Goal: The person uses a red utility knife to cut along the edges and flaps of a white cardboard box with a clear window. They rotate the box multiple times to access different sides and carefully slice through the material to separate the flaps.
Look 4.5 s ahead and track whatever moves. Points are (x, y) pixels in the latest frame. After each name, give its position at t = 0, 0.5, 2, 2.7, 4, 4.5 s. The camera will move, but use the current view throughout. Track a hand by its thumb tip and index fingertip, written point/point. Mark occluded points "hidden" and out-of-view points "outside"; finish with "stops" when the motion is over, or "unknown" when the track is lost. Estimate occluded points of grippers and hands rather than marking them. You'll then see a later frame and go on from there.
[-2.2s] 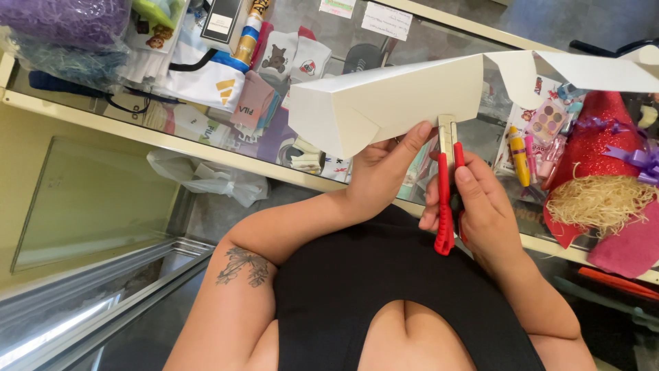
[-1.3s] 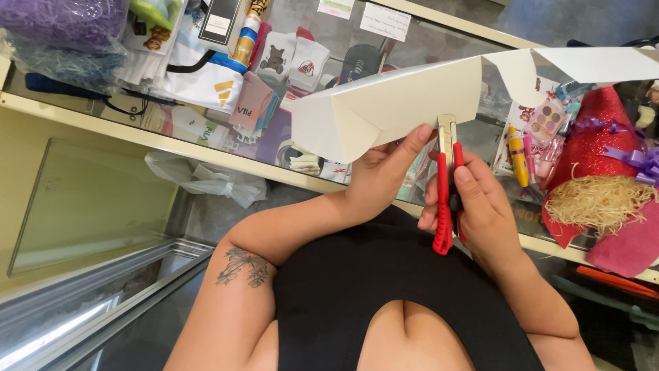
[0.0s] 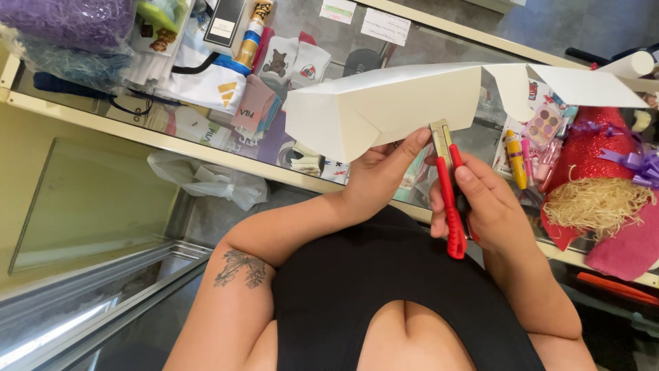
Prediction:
white cardboard box with window: (443, 90) (444, 89) (436, 99) (444, 99) (438, 105) (437, 107)
red utility knife: (450, 188) (454, 189) (448, 191) (447, 188) (469, 177) (465, 180)
left hand: (423, 136)/(422, 113) (425, 138)/(422, 116) (419, 138)/(425, 122) (408, 125)/(434, 134) (402, 149)/(404, 126) (406, 151)/(409, 125)
right hand: (462, 172)/(436, 155) (464, 167)/(433, 162) (459, 176)/(433, 160) (458, 174)/(432, 159) (457, 177)/(467, 148) (452, 181)/(463, 154)

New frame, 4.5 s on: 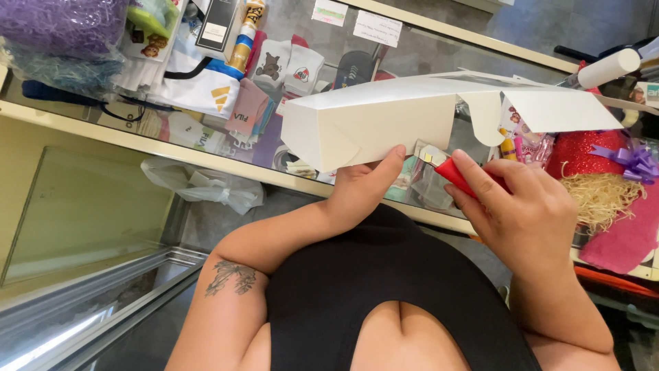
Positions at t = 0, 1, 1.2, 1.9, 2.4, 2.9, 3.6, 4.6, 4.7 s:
red utility knife: (462, 179) (465, 176) (465, 175) (474, 176) (476, 173) (485, 168) (491, 164) (499, 161) (500, 162)
right hand: (450, 181)/(459, 154) (451, 176)/(463, 152) (450, 177)/(461, 151) (457, 176)/(462, 153) (461, 178)/(463, 151) (468, 165)/(466, 152) (475, 163)/(470, 144) (483, 155)/(470, 148) (489, 157)/(470, 150)

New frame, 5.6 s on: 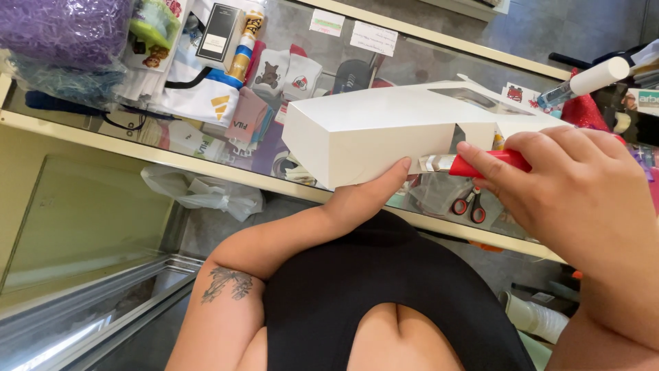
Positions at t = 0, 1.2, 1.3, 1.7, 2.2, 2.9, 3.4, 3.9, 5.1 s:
white cardboard box with window: (432, 121) (428, 116) (430, 117) (433, 116) (411, 115) (413, 123) (450, 74) (408, 64) (454, 116)
red utility knife: (496, 163) (474, 184) (470, 185) (447, 170) (406, 192) (421, 192) (454, 176) (453, 140) (431, 158)
left hand: (404, 164)/(408, 140) (417, 162)/(390, 127) (419, 161)/(392, 123) (419, 177)/(405, 159) (371, 192)/(389, 181) (389, 177)/(395, 159) (397, 71)/(392, 77) (383, 34)/(362, 37) (398, 113)/(391, 128)
right hand: (483, 167)/(464, 151) (460, 196)/(475, 154) (446, 201)/(468, 159) (430, 180)/(430, 148) (395, 199)/(393, 174) (407, 210)/(405, 169) (474, 178)/(438, 150) (463, 157)/(450, 123) (418, 164)/(423, 138)

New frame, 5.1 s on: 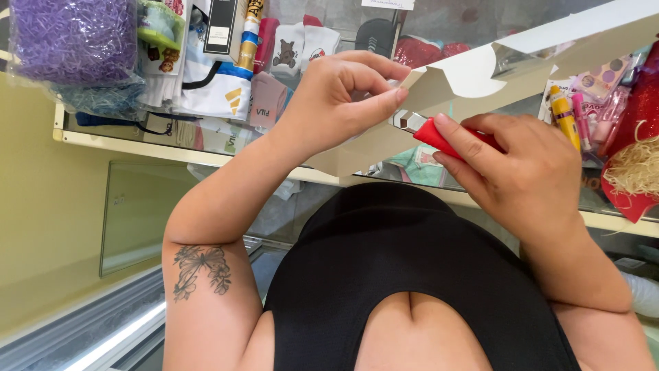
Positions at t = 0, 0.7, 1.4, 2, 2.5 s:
white cardboard box with window: (474, 88) (481, 92) (485, 95) stops
left hand: (402, 94)/(397, 111) (401, 104)/(399, 121) (396, 106)/(394, 119) stops
right hand: (436, 147)/(438, 117) (451, 149)/(446, 122) stops

